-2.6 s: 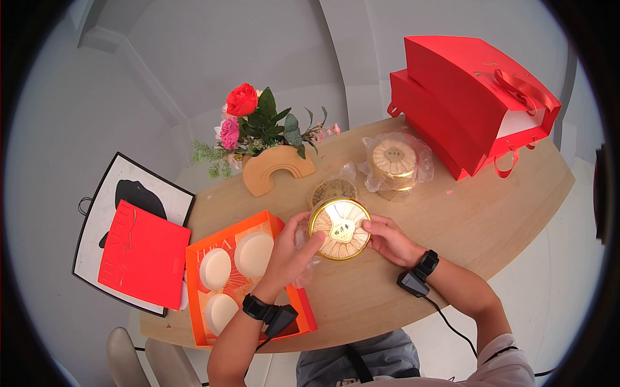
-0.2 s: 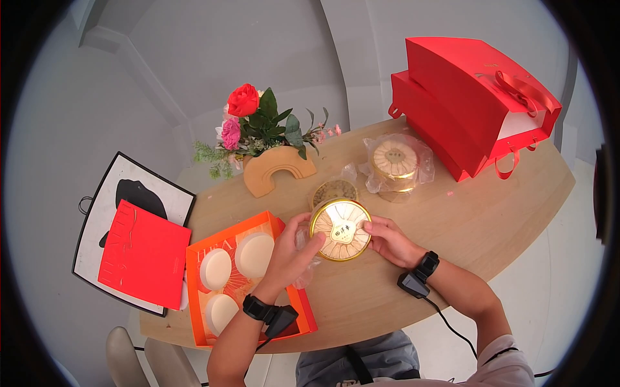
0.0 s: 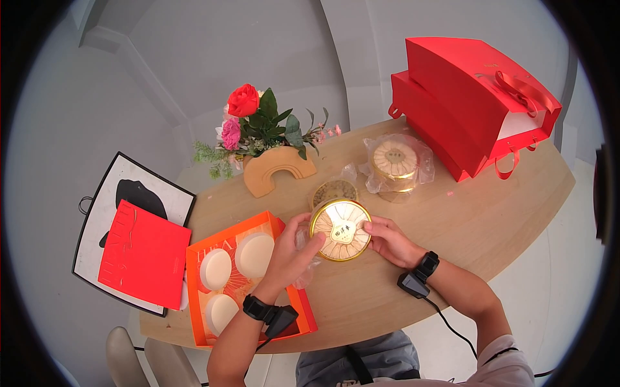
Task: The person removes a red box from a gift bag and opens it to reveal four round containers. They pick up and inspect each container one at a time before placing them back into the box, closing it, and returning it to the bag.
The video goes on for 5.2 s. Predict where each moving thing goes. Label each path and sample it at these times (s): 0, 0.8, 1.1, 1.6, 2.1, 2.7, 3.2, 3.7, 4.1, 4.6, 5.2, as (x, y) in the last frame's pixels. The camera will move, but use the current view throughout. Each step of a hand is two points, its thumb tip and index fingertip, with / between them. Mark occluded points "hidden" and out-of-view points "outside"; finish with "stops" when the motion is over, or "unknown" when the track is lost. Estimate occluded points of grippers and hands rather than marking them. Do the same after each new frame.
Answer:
left hand: (323, 235)/(311, 217) (322, 234)/(311, 216) (322, 234)/(312, 216) (319, 228)/(312, 215) (313, 227)/(310, 209) (307, 224)/(312, 216) (309, 222)/(311, 216) (306, 222)/(307, 209) (309, 225)/(309, 207) stops
right hand: (364, 222)/(349, 221) (364, 226)/(349, 221) (363, 227)/(347, 220) (367, 226)/(349, 223) (365, 235)/(348, 223) (366, 239)/(348, 233) (371, 221)/(350, 224) (365, 230)/(346, 216) (365, 232)/(347, 220) (364, 238)/(348, 222) (366, 233)/(348, 222)

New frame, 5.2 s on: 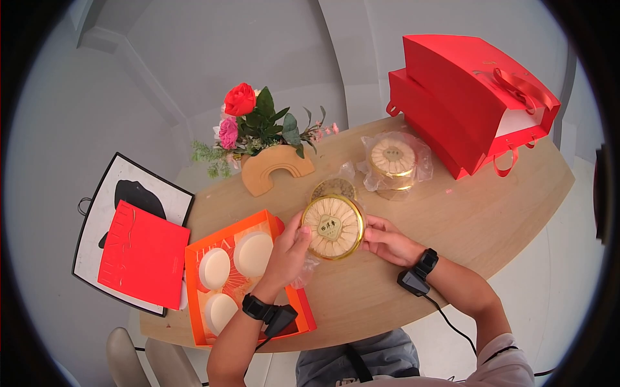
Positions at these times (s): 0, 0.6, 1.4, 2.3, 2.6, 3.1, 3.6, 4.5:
left hand: (307, 226)/(308, 210) (311, 225)/(311, 217) (313, 225)/(306, 209) (319, 242)/(307, 209) (320, 243)/(307, 209) (318, 231)/(309, 211) stops
right hand: (364, 231)/(346, 221) (370, 214)/(346, 218) (367, 220)/(345, 219) (367, 222)/(347, 217) (367, 221)/(347, 216) (367, 221)/(346, 213) (367, 220)/(346, 214) (369, 212)/(346, 213)

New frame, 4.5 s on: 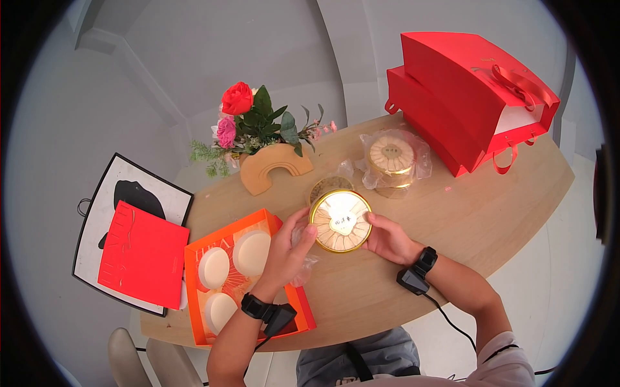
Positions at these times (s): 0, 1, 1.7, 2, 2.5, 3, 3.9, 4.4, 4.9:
left hand: (315, 227)/(308, 209) (312, 227)/(307, 210) (312, 227)/(307, 211) (327, 239)/(309, 210) (338, 256)/(313, 208) (340, 258)/(312, 205) (340, 263)/(306, 197) (343, 264)/(310, 199) unknown

